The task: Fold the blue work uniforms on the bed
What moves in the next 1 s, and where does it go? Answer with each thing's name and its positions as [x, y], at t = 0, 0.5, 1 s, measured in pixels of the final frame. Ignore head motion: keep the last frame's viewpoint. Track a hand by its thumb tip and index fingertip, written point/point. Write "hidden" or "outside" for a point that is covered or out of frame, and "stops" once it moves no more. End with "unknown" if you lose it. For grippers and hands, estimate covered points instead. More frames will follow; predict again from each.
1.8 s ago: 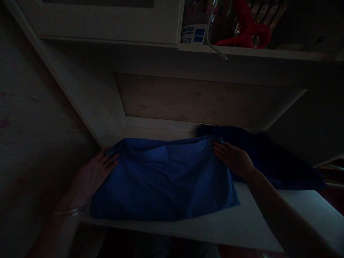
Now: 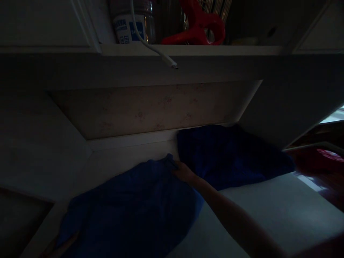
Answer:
light blue work shirt with thin stripe: [132, 211] [219, 144] [223, 155]

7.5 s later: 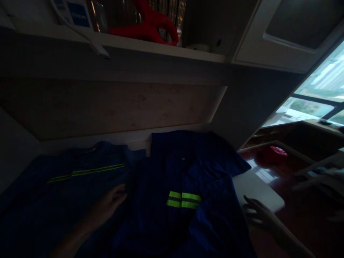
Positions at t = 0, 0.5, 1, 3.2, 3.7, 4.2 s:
navy work shirt with wide stripe: [183, 211] [170, 214] [33, 230] [74, 195] [82, 188] [82, 188]
navy work shirt: [207, 147] [207, 147] [207, 147] [202, 160] [198, 160] [198, 183]
right hand: [239, 194]/[237, 194] [218, 198]/[215, 197] [124, 141]/[129, 135] [167, 141]/[167, 134] [175, 150]/[175, 152] [209, 181]/[207, 175]

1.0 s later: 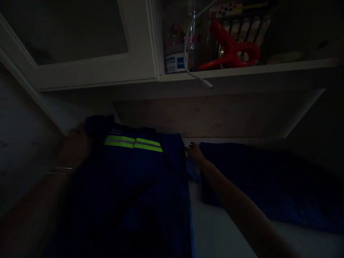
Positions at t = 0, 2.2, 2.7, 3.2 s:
navy work shirt with wide stripe: [129, 193] [142, 179] [146, 176] [146, 176]
navy work shirt: [266, 185] [274, 180] [269, 175] [281, 213]
right hand: [183, 145]/[186, 141] [219, 152]/[219, 144] [233, 163]/[232, 166] [297, 219]/[290, 209]

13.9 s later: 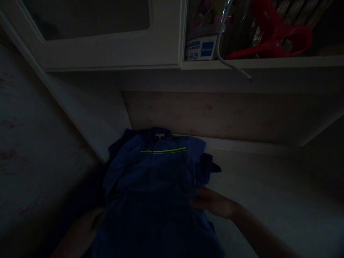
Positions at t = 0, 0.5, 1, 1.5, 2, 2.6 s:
light blue work shirt with thin stripe: [153, 197] [142, 199] [151, 189] [148, 188] [137, 195] [138, 193]
right hand: [190, 207]/[187, 211] [177, 170]/[174, 173] [173, 160]/[173, 160] [182, 142]/[186, 138] unknown

